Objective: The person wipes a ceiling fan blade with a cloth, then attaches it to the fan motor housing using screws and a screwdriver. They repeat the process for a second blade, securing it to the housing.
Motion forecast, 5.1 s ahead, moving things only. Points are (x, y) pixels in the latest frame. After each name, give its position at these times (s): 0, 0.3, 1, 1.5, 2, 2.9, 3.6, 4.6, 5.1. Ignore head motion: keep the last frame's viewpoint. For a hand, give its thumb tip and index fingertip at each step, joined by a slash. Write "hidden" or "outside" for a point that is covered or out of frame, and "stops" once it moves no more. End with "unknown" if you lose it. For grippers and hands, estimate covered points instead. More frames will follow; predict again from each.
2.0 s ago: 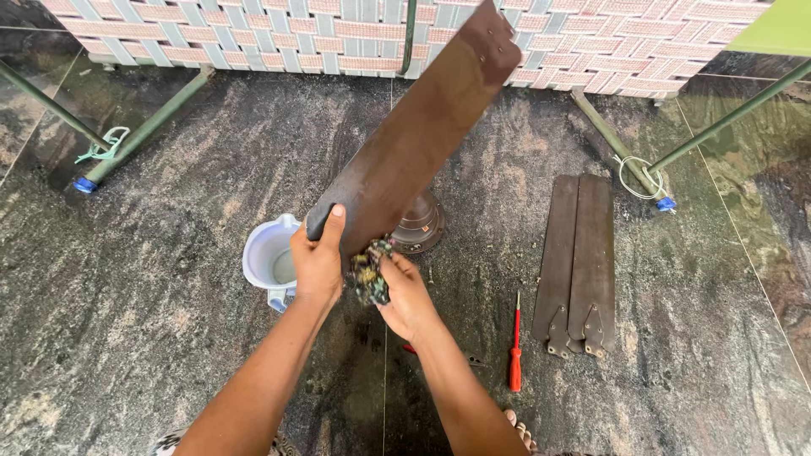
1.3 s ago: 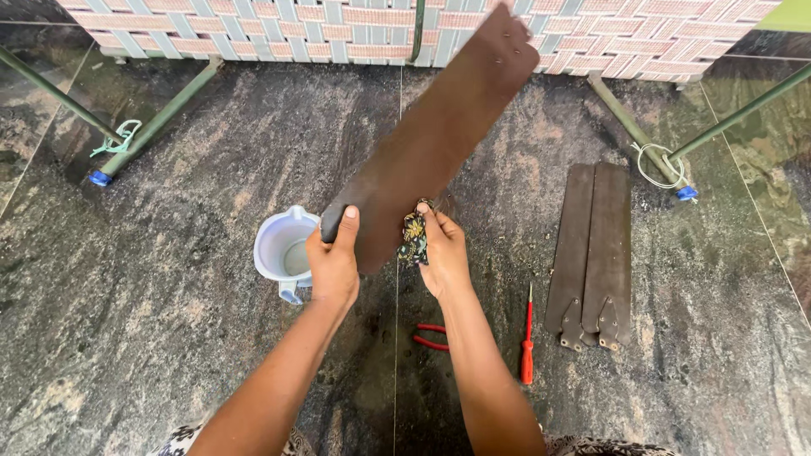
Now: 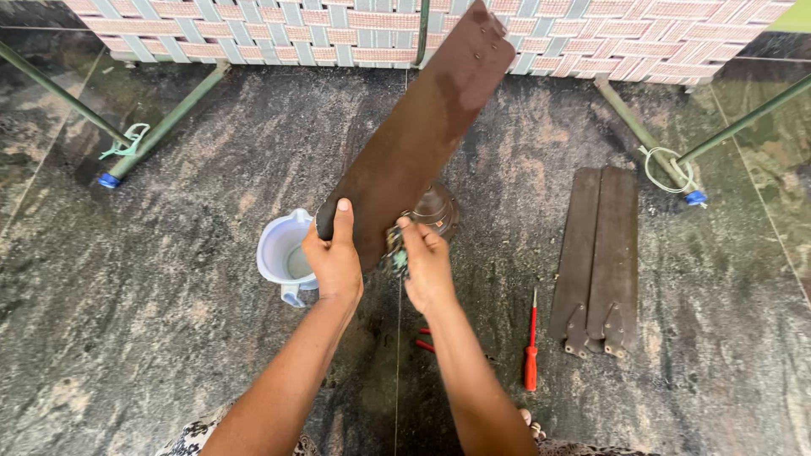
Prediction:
brown ceiling fan blade: (417, 136) (416, 135) (409, 130) (400, 134) (407, 127) (408, 138) (409, 161) (412, 141) (426, 154)
dark patterned cloth: (398, 248) (382, 276) (399, 257) (376, 285) (413, 261) (373, 298) (429, 238) (381, 275) (386, 284)
right hand: (404, 222)/(394, 227) (388, 247)/(375, 247) (415, 229)/(406, 227) (380, 250)/(367, 256) (419, 236)/(418, 231) (381, 271)/(375, 266) (464, 228)/(455, 213) (397, 243)/(380, 240) (402, 250)/(379, 241)

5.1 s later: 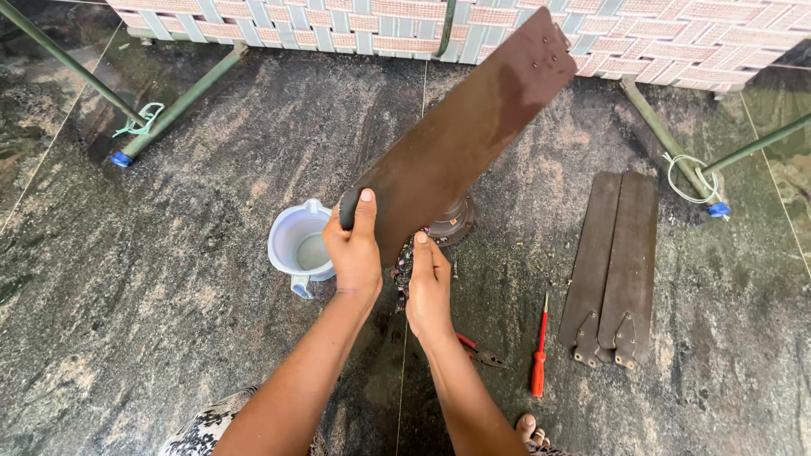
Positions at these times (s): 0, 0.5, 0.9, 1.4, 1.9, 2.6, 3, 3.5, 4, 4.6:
brown ceiling fan blade: (456, 139) (472, 132) (465, 129) (462, 112) (446, 129) (481, 141) (461, 120) (466, 116) (470, 146) (470, 142)
dark patterned cloth: (404, 271) (405, 275) (393, 278) (411, 261) (412, 271) (475, 247) (417, 267) (440, 243) (450, 232) (461, 224)
left hand: (366, 194)/(374, 203) (374, 187)/(382, 200) (371, 186)/(380, 191) (369, 179)/(376, 179) (381, 198)/(387, 198) (381, 198)/(387, 192) (393, 184)/(390, 183) (400, 192)/(404, 195) (392, 208)/(393, 207) (395, 215)/(400, 217)
right hand: (424, 237)/(400, 227) (425, 243)/(400, 241) (407, 253)/(400, 277) (429, 249)/(411, 243) (428, 240)/(412, 250) (503, 224)/(468, 221) (434, 230)/(422, 240) (456, 215)/(436, 232) (467, 208)/(447, 225) (473, 192)/(450, 209)

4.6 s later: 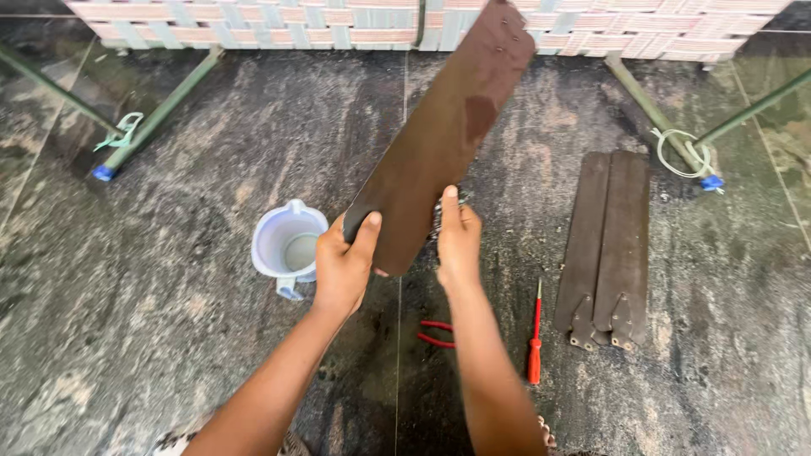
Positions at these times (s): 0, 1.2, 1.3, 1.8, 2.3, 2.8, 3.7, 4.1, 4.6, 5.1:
brown ceiling fan blade: (440, 139) (444, 126) (454, 130) (476, 126) (316, 113) (225, 87) (166, 90) (183, 73) (200, 108) (221, 98)
dark patterned cloth: (438, 222) (425, 246) (426, 249) (472, 229) (464, 206) (355, 221) hidden hidden (362, 249) (401, 249)
left hand: (369, 216)/(376, 218) (341, 196)/(353, 189) (352, 206)/(364, 198) (299, 178)/(340, 163) (320, 152)/(325, 137) (294, 177)/(297, 157) (288, 193)/(272, 164) (276, 186)/(279, 164) (301, 210)/(285, 183) (351, 210)/(336, 191)
right hand: (449, 188)/(427, 207) (458, 214)/(418, 210) (459, 218)/(418, 213) (445, 225)/(442, 228) (451, 212)/(459, 198) (352, 234)/(350, 216) (341, 258)/(341, 253) (347, 283)/(341, 271) (363, 279)/(353, 254) (404, 263)/(397, 249)

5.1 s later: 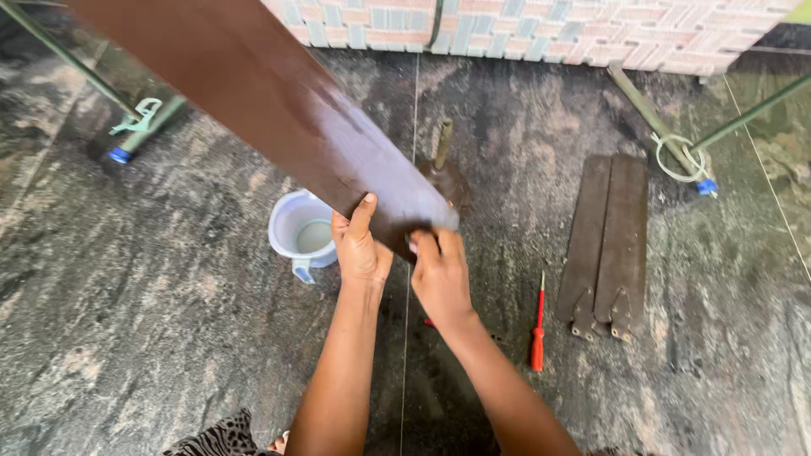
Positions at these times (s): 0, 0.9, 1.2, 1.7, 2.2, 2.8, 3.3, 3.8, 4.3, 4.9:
brown ceiling fan blade: (253, 89) (212, 152) (237, 130) (512, 121) (563, 282) (534, 312) (528, 310) (534, 303) (534, 294) (530, 292)
dark patterned cloth: (416, 237) (454, 269) (470, 314) stops
left hand: (374, 198)/(359, 180) (313, 201)/(304, 184) (349, 204)/(339, 190) (517, 228)/(489, 165) (473, 249)/(471, 251) (428, 232)/(416, 238) (442, 243)/(430, 241) (439, 245)/(431, 248) (456, 247)/(448, 256) (458, 255)/(443, 258)
right hand: (422, 250)/(416, 237) (457, 278)/(459, 265) (471, 220)/(476, 204) (540, 132)/(538, 112) (559, 262)/(565, 257) (536, 273)/(546, 285) (533, 274)/(542, 287) (538, 267)/(549, 278) (534, 260)/(539, 261) (535, 234)/(532, 225)

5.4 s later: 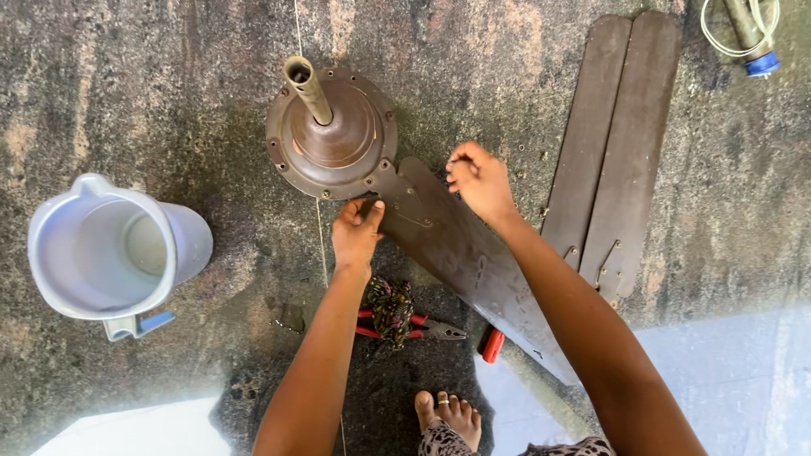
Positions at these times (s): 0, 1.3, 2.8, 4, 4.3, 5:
small metal screw: (449, 174) (391, 163) (421, 161) (396, 169) (393, 168) hidden
left hand: (381, 203)/(375, 201) (363, 208)/(337, 217) (375, 194)/(292, 145) stops
right hand: (456, 166)/(451, 162) (395, 162)/(395, 159) (426, 159)/(418, 148) (402, 173)/(401, 164) (401, 171)/(399, 163) (410, 181)/(397, 171)

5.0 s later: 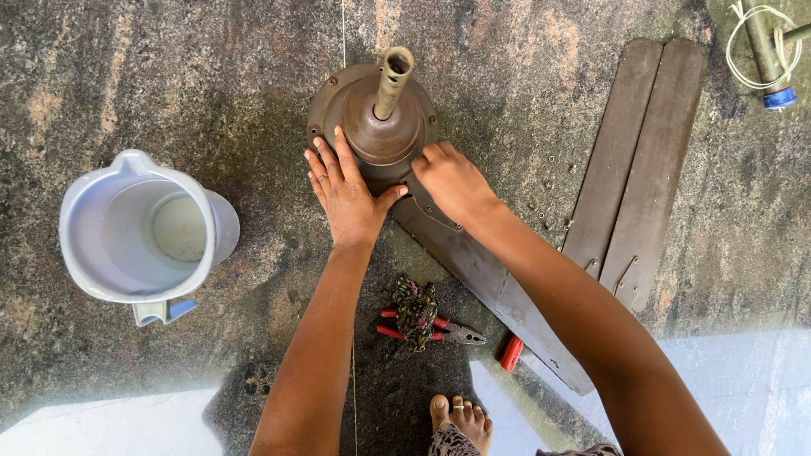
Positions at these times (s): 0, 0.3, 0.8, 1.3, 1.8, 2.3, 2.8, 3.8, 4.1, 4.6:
left hand: (407, 192)/(335, 129) (407, 195)/(337, 129) (406, 195)/(337, 129) (407, 195)/(338, 129) (407, 195)/(338, 128) (400, 207)/(338, 124) (401, 205)/(341, 124) (412, 204)/(340, 127) stops
right hand: (439, 179)/(427, 168) (441, 178)/(427, 168) (433, 179)/(417, 169) (424, 177)/(419, 169) (428, 178)/(421, 173) (423, 178)/(416, 170) (425, 181)/(421, 172) (424, 171)/(425, 165) (421, 173)/(427, 170) (433, 177)/(426, 172)

